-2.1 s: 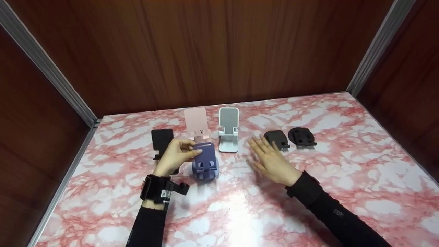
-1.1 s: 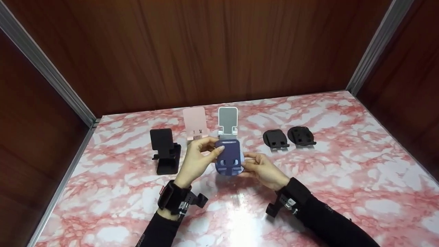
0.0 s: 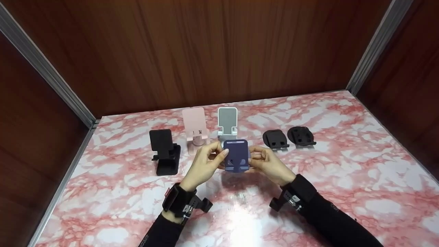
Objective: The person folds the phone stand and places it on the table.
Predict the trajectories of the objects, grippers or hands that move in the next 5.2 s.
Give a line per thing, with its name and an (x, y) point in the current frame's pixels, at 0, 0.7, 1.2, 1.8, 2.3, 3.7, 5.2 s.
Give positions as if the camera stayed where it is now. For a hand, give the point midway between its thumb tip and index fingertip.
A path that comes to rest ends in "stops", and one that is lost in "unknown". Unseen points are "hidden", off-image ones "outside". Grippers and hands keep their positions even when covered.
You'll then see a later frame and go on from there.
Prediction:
right hand: (248, 156) (251, 153) (251, 152) (251, 150) (251, 150) (250, 143) (246, 151)

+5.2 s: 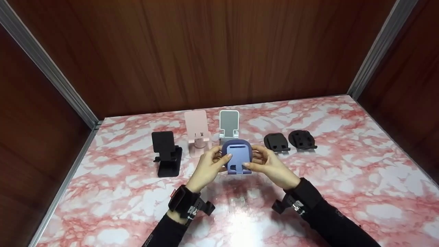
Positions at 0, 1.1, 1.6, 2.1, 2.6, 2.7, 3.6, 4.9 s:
purple phone stand: (237, 156) (238, 158) (239, 156) (261, 147) (302, 131) (310, 127) (330, 135) (330, 138)
left hand: (234, 151) (235, 155) (236, 151) (227, 149) (217, 152) unknown
right hand: (247, 153) (248, 154) (250, 152) (272, 143) (315, 126) (321, 122) (341, 128) (336, 135)

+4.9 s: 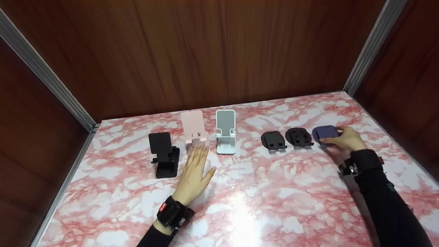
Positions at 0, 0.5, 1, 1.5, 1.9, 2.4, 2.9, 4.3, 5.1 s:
white and grey phone stand: (226, 132) (226, 132) (226, 132) (226, 132) (226, 132) (226, 132) (226, 132) (227, 135) (234, 139)
left hand: (215, 154) (215, 155) (215, 155) (213, 155) (214, 156) (220, 150) (227, 131) (221, 124) (227, 126)
right hand: (332, 131) (332, 134) (329, 133) (304, 124) (280, 136) (263, 151) (258, 159) (258, 161) (259, 157)

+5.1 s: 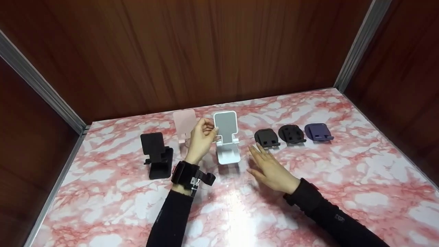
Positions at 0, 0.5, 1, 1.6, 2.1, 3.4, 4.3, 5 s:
white and grey phone stand: (227, 137) (234, 146) (237, 147) (236, 148) (236, 150) (244, 147) stops
left hand: (220, 125) (227, 134) (230, 130) (233, 131) (233, 131) (240, 143) (238, 137) (236, 148)
right hand: (252, 155) (250, 155) (249, 161) (248, 163) (247, 163) (258, 143) (255, 150) (256, 152)

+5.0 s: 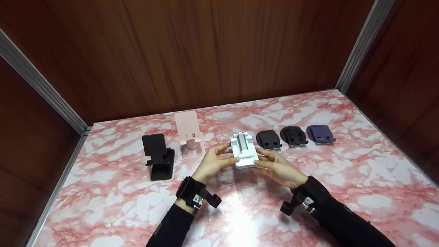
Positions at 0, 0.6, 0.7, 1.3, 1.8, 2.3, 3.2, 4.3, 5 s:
white and grey phone stand: (244, 150) (245, 149) (245, 148) (241, 143) stops
left hand: (238, 149) (241, 153) (242, 153) (237, 146) (238, 141) (243, 143) (238, 149) (225, 138) (195, 125)
right hand: (258, 153) (258, 154) (258, 153) (264, 146) (277, 139) (274, 144) (272, 146) (268, 147) unknown

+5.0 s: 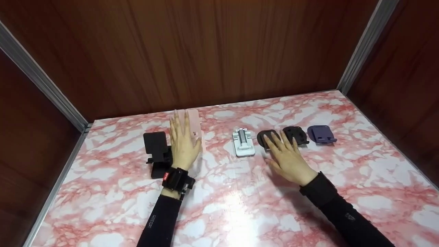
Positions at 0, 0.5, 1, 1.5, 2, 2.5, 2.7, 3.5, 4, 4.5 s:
pink phone stand: (195, 128) (195, 128) (194, 132) (202, 133) (214, 132) (231, 138) (238, 141) (247, 147) (248, 146) (252, 147)
left hand: (197, 123) (187, 126) (190, 130) (199, 134) (209, 128) (224, 132) (231, 135) (240, 140) (241, 143) (244, 148)

